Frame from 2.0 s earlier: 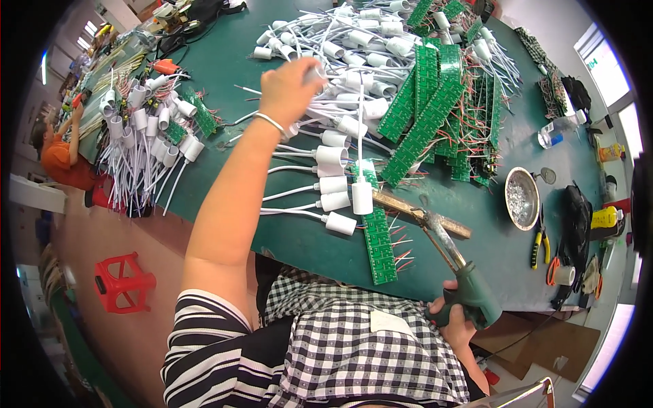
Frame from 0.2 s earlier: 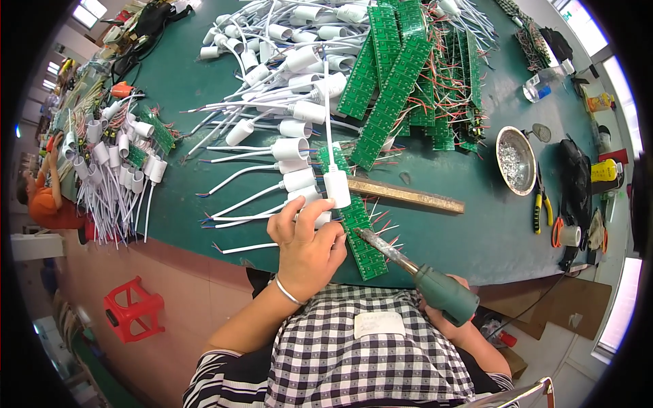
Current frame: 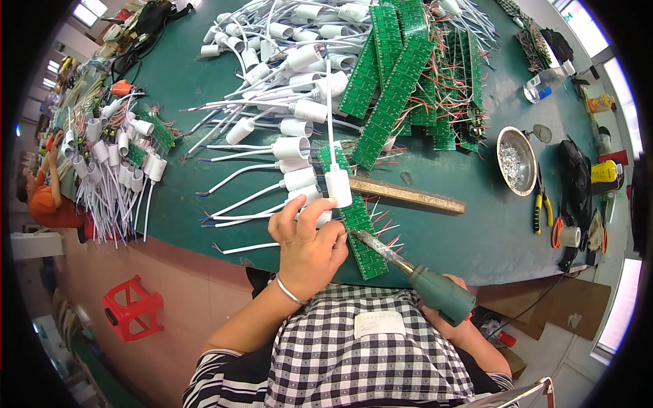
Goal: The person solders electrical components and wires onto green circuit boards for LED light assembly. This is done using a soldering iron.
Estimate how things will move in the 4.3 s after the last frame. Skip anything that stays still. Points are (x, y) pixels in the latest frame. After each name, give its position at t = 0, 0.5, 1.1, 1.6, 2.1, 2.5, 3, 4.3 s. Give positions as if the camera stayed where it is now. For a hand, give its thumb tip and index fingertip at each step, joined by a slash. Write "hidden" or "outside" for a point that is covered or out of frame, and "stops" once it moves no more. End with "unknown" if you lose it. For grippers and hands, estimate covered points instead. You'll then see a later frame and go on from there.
green soldering gun: (431, 284) (435, 283) (431, 281) (441, 281) (434, 282) (428, 283) (518, 268) (538, 234)
white lamp socket with cable: (317, 217) (318, 217) (318, 216) (318, 216) (318, 216) (317, 216) (312, 214) (321, 233)
left hand: (337, 237)/(337, 236) (338, 237)/(337, 235) (336, 235)/(337, 232) (336, 237)/(337, 233) (336, 237)/(337, 233) (337, 237)/(336, 235) (334, 233)/(330, 230) (299, 154)/(296, 124)
right hand: (417, 306)/(421, 288) (418, 307)/(421, 292) (416, 304)/(418, 290) (420, 302)/(422, 288) (418, 307)/(421, 291) (416, 306)/(419, 290) (499, 284)/(498, 256) (525, 251)/(528, 229)

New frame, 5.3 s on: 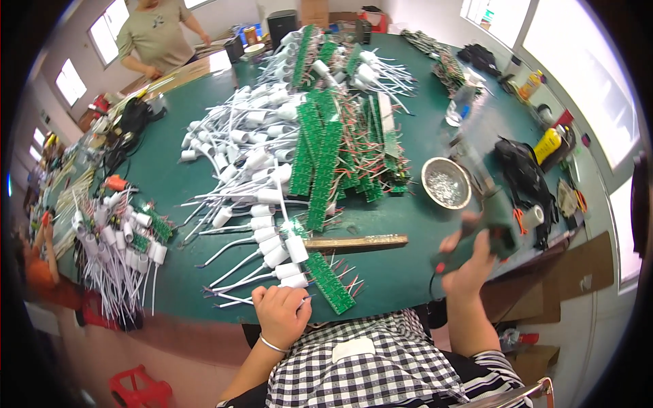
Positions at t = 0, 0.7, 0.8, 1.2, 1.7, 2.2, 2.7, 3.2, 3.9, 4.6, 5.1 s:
green soldering gun: (492, 219) (421, 270) (418, 286) (422, 309) (414, 322) (410, 320) (442, 297) (458, 294) (420, 319) (420, 313) (425, 304)
white lamp socket with cable: (290, 298) (299, 311) (298, 311) (299, 302) stops
left hand: (306, 301)/(303, 298) (318, 312)/(313, 304) (318, 313)/(314, 305) (315, 301)/(313, 298) (317, 298)/(316, 294) (316, 300)/(317, 294) (316, 299)/(317, 294) (319, 300)/(316, 293) (316, 299)/(317, 296) (316, 300)/(317, 296) (321, 302)/(314, 291)
right hand: (478, 232)/(471, 216) (416, 296)/(400, 270) (407, 313)/(397, 290) (414, 334)/(407, 317) (406, 340)/(403, 321) (402, 334)/(402, 324) (426, 320)/(425, 297) (451, 315)/(448, 289) (410, 339)/(407, 322) (409, 334)/(404, 317) (413, 330)/(409, 310)

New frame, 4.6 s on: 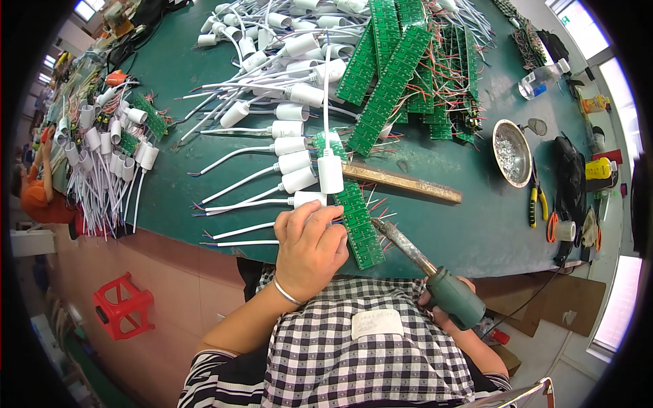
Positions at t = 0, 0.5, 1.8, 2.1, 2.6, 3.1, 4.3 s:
green soldering gun: (445, 287) (451, 277) (450, 278) (448, 289) (436, 295) stops
white lamp socket with cable: hidden hidden (298, 251) (327, 229) (325, 227) hidden (327, 226)
left hand: (334, 238)/(338, 235) (343, 245)/(339, 230) (319, 256)/(319, 249) (338, 254)/(339, 253) (339, 251)/(337, 252) unknown
right hand: (426, 307)/(425, 285) (431, 303)/(431, 277) (432, 301)/(439, 271) (426, 316)/(431, 291) (420, 312)/(425, 292) stops

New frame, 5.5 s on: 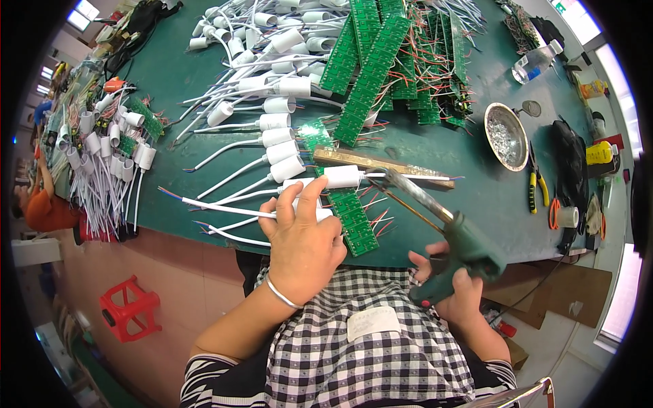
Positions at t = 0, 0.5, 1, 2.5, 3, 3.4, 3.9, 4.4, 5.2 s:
green soldering gun: (465, 243) (450, 280) (436, 284) (446, 213) (476, 221) (492, 218) (499, 224) (493, 219) (467, 269)
white lamp socket with cable: (317, 216) (318, 218) (319, 218) (316, 214) (311, 236) (323, 231) (333, 203) stops
white lamp socket with cable: (219, 113) (219, 113) (219, 113) (219, 113) (219, 113) (219, 113) (223, 111) (131, 116) (304, 246)
left hand: (331, 240)/(330, 240) (332, 240)/(330, 240) (333, 241)/(330, 241) (331, 235)/(327, 234) (305, 252)/(290, 230) (293, 244)/(297, 233) (218, 121)/(208, 112) (126, 114)/(118, 109) (329, 250)/(327, 245)
right hand: (460, 271)/(436, 240) (430, 302)/(427, 285) (419, 306)/(421, 286) (450, 241)/(421, 199) (481, 243)/(453, 208) (492, 240)/(474, 211) (497, 243)/(480, 214) (488, 244)/(473, 213) (457, 297)/(444, 257)

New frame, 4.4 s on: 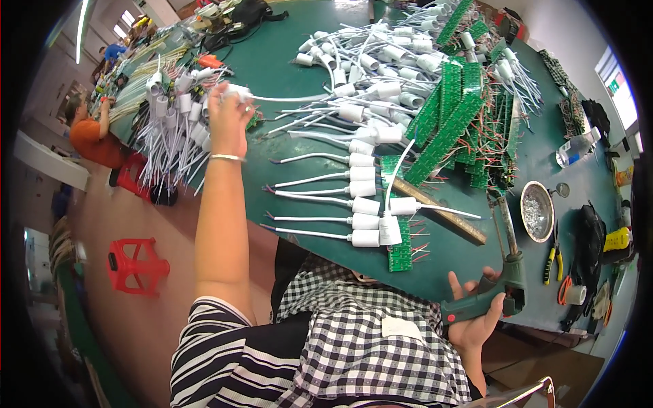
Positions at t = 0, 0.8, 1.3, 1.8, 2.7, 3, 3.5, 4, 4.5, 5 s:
green soldering gun: (510, 275) (479, 314) (446, 334) (443, 332) (454, 331) (452, 333) (446, 334) (444, 333) (513, 276) (509, 211)
white lamp socket with cable: (236, 96) (355, 258) (363, 259) (363, 259) (364, 259) (364, 260) (364, 261) (364, 262) (365, 261) (352, 256)
left hand: (234, 92)/(225, 84) (373, 269)/(373, 263) (376, 265)/(377, 260) (376, 267)/(378, 261) (377, 266)/(379, 259) (376, 266)/(379, 261) (375, 269)/(379, 265) (375, 269)/(378, 265) (376, 268)/(377, 265) (360, 262)/(361, 258)
right hand: (502, 294)/(496, 268) (466, 334)/(462, 302) (423, 351)/(438, 325) (421, 347)/(441, 320) (433, 340)/(438, 326) (430, 343)/(438, 327) (427, 347)/(433, 332) (423, 350)/(436, 328) (511, 292)/(500, 263) (509, 225)/(496, 201)

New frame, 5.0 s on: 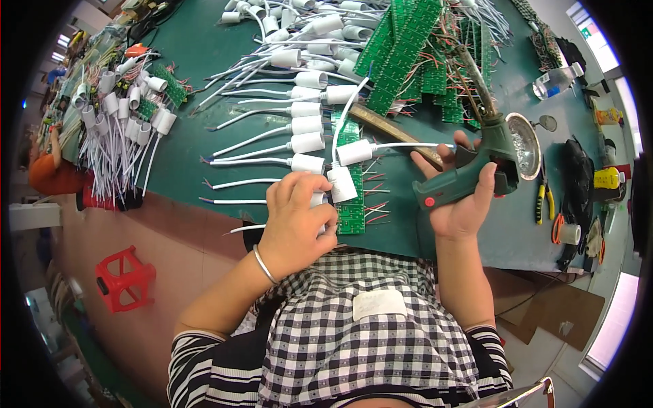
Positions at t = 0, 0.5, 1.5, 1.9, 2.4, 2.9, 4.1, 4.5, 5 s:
green soldering gun: (492, 148) (510, 195) (486, 147) (519, 161) (523, 182) (517, 188) (526, 217) (532, 227) (563, 245)
green circuit board strip: (350, 175) (318, 183) (301, 171) (55, 158) (45, 96) hidden hidden hidden hidden
green circuit board strip: (406, 55) (406, 55) (406, 55) (406, 55) (406, 55) (406, 55) (368, 185) (372, 197) (372, 197)
wooden stick: (400, 136) (400, 136) (400, 136) (400, 136) (400, 136) (400, 136) (400, 136) (425, 140) (439, 157)
white lamp socket with cable: (355, 152) (332, 159) (301, 170) hidden hidden hidden hidden hidden hidden
white lamp socket with cable: (342, 184) (304, 187) (271, 188) hidden hidden hidden hidden hidden hidden
white lamp socket with cable: (314, 223) hidden hidden (96, 272) hidden hidden hidden hidden hidden
left hand: (326, 227)/(326, 223) (275, 229)/(272, 227) (289, 201)/(277, 151) (38, 198)/(70, 151) unknown
right hand: (495, 165)/(475, 137) (508, 220)/(492, 183) (488, 158)/(471, 140) (516, 181)/(502, 148) (516, 206)/(505, 172) (509, 210)/(498, 173) (518, 234)/(513, 204) (523, 242)/(518, 214) (551, 256)/(549, 227)

